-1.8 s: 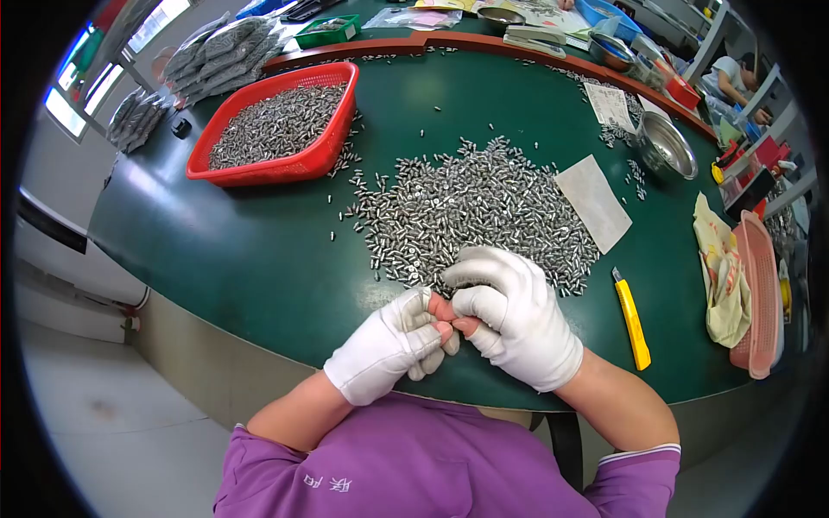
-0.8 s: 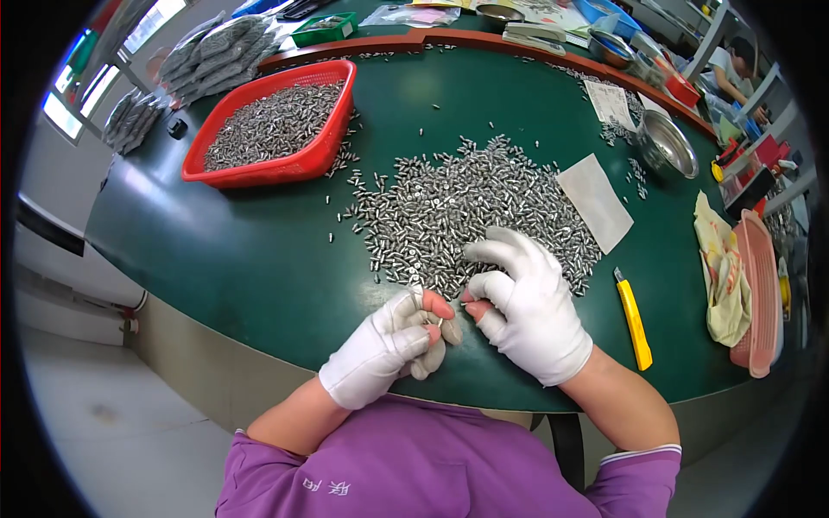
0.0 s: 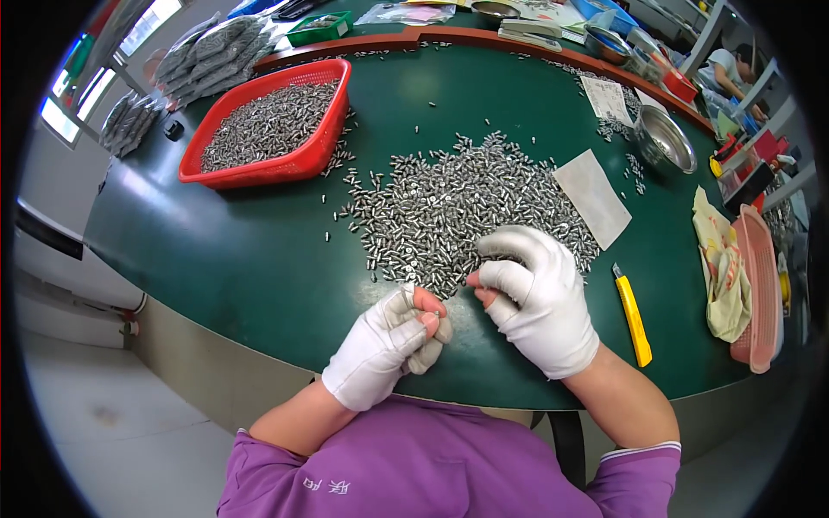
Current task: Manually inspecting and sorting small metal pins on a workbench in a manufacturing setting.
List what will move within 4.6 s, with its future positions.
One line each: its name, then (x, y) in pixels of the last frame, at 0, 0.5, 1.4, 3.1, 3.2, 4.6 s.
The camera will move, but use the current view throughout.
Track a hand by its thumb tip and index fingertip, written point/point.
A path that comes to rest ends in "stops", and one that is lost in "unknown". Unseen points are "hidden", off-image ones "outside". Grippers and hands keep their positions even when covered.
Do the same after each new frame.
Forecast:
yellow utility knife: (633, 317) (633, 317) (633, 317) (634, 310) (634, 313) (437, 388)
left hand: (432, 316)/(438, 313) (424, 315)/(434, 303) (434, 310)/(445, 316) (388, 349)/(385, 344) (389, 352)/(385, 345) (389, 361)/(382, 358)
right hand: (485, 292)/(481, 278) (475, 301)/(477, 286) (468, 326)/(466, 307) (635, 315)/(654, 293) (632, 321)/(651, 301) (457, 423)/(432, 371)

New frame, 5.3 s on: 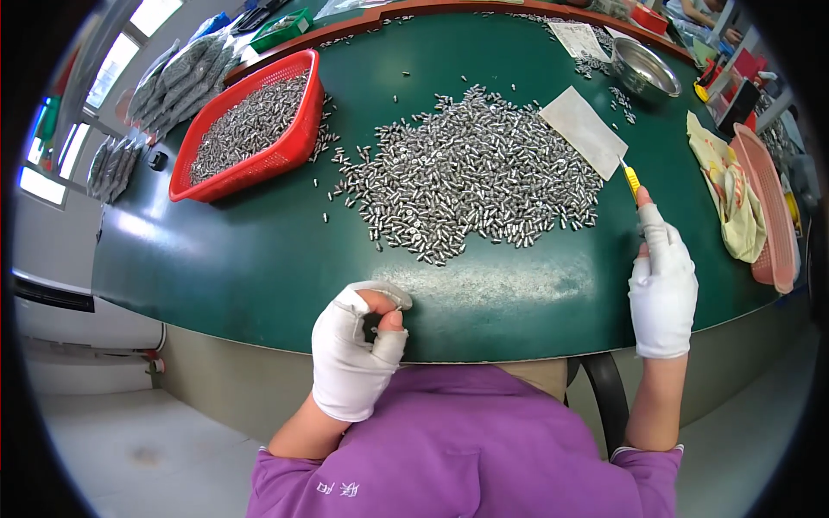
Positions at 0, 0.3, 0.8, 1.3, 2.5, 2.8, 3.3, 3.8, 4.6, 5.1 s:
left hand: (402, 318)/(391, 312) (410, 297)/(399, 283) (410, 278)/(417, 271) (431, 272)/(440, 284) (432, 280)/(442, 277) (426, 277)/(435, 280) (410, 275)/(424, 262) (432, 278)/(440, 278) (398, 278)/(409, 256) (390, 267)/(404, 254)
right hand: (652, 255)/(640, 196) (574, 247)/(570, 224) (468, 258)/(468, 244) (454, 281)/(452, 261) (447, 290)/(452, 264) (454, 285)/(451, 267) (465, 263)/(460, 250) (451, 286)/(451, 264) (457, 274)/(456, 264) (452, 275)/(450, 263)

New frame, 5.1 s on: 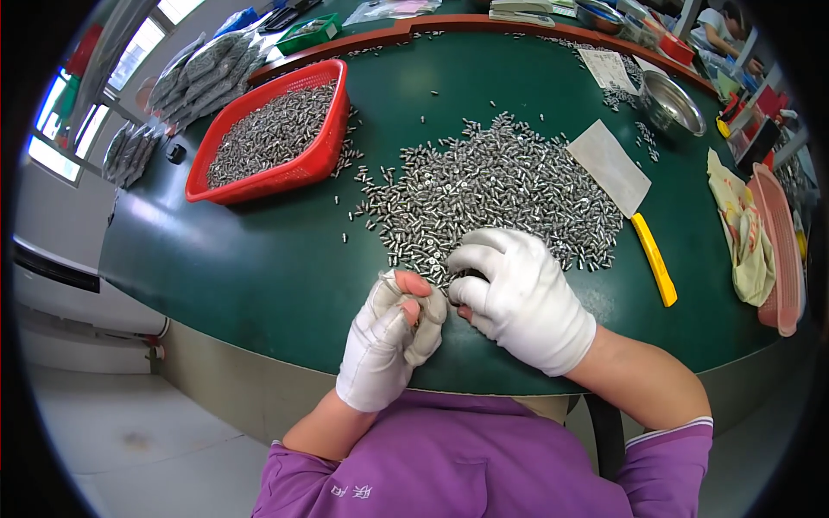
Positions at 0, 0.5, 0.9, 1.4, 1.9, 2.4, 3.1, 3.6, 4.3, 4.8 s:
left hand: (409, 299)/(423, 285) (412, 300)/(428, 290) (447, 308)/(454, 307) (438, 305)/(443, 308) (430, 303)/(441, 300) (459, 309)/(458, 303) (427, 300)/(440, 300) (424, 295)/(437, 289) (251, 99)/(259, 98) (264, 158)/(261, 152)
right hand: (467, 307)/(468, 295) (470, 303)/(473, 290) (462, 317)/(472, 293) (469, 317)/(468, 301) (490, 285)/(490, 277) (468, 314)/(469, 291) (478, 296)/(472, 280) (482, 292)/(477, 281) (477, 302)/(473, 291) (481, 289)/(485, 275)

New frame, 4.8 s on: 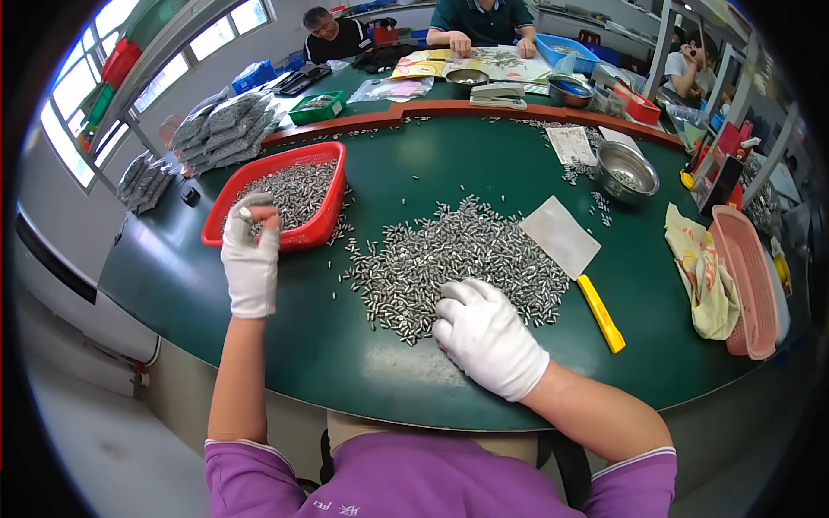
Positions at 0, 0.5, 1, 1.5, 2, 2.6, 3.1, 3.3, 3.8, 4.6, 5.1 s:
yellow utility knife: (600, 311) (596, 300) (609, 320) (476, 448) (431, 418) (428, 418) (627, 310) (615, 320) stops
left hand: (277, 221)/(275, 216) (392, 392)/(388, 384) (385, 395)/(383, 387) (385, 394)/(378, 381) (386, 395)/(372, 384) (387, 395)/(372, 389) (374, 375)/(371, 362) (384, 369)/(388, 360) (387, 340)/(406, 345) (402, 343)/(416, 355) (392, 340)/(406, 337)
right hand: (445, 343)/(448, 331) (582, 305)/(592, 273) (609, 335)/(620, 321) (469, 470)/(476, 416) (444, 454)/(423, 406) (449, 452)/(423, 406) (634, 338)/(629, 298) (556, 337)/(550, 317) (452, 338)/(447, 330) (433, 353)/(428, 342) (444, 341)/(441, 332)

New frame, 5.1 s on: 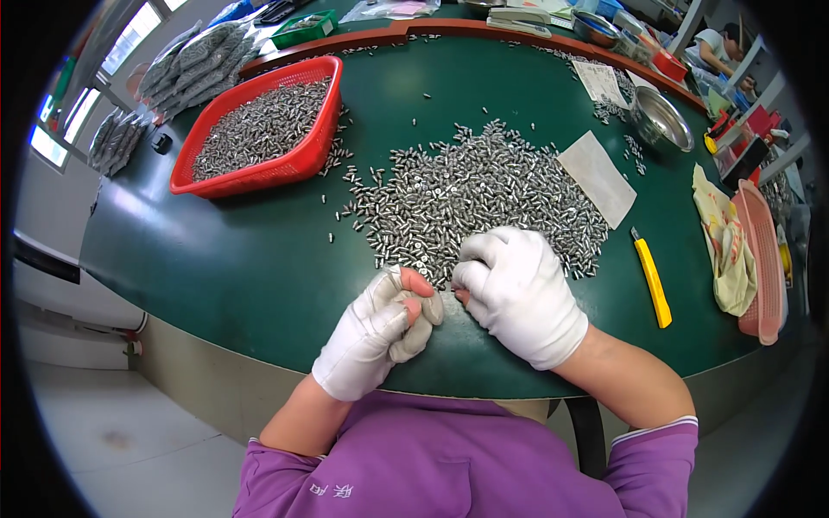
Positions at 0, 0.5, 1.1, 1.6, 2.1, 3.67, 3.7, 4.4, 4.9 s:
small metal pin: hidden hidden hidden hidden hidden hidden hidden (443, 319) (420, 340)
left hand: (410, 297)/(424, 290) (432, 305)/(437, 302) (424, 298)/(436, 300) (424, 298)/(436, 301) (437, 308)/(443, 305) (256, 117)/(253, 100) (253, 114)/(246, 95) (435, 323)/(427, 313) (410, 346)/(408, 334)
right hand: (466, 292)/(464, 282) (452, 314)/(456, 293) (479, 276)/(481, 268) (472, 290)/(472, 275) (453, 316)/(456, 298) (469, 288)/(470, 280) (467, 287)/(468, 280) (457, 322)/(458, 310) (637, 283)/(657, 253)

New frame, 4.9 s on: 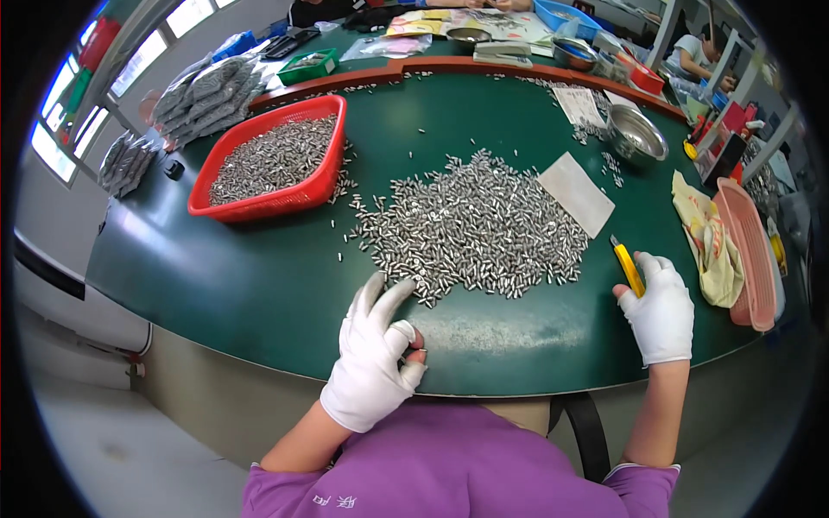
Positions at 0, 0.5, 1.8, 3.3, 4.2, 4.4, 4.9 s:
yellow utility knife: (631, 275) (563, 371) (457, 382) (625, 272) stops
left hand: (411, 356)/(410, 344) (408, 363)/(407, 351) (408, 361)/(397, 360) (423, 330)/(421, 319) (437, 322)/(445, 315) (445, 323)/(449, 319) (435, 317)/(439, 320)
right hand: (622, 289)/(639, 260) (565, 384)/(567, 349) (476, 421)/(455, 371) (478, 300)/(476, 280) (469, 319)/(471, 303) (456, 336)/(455, 314) (458, 331)/(463, 315)

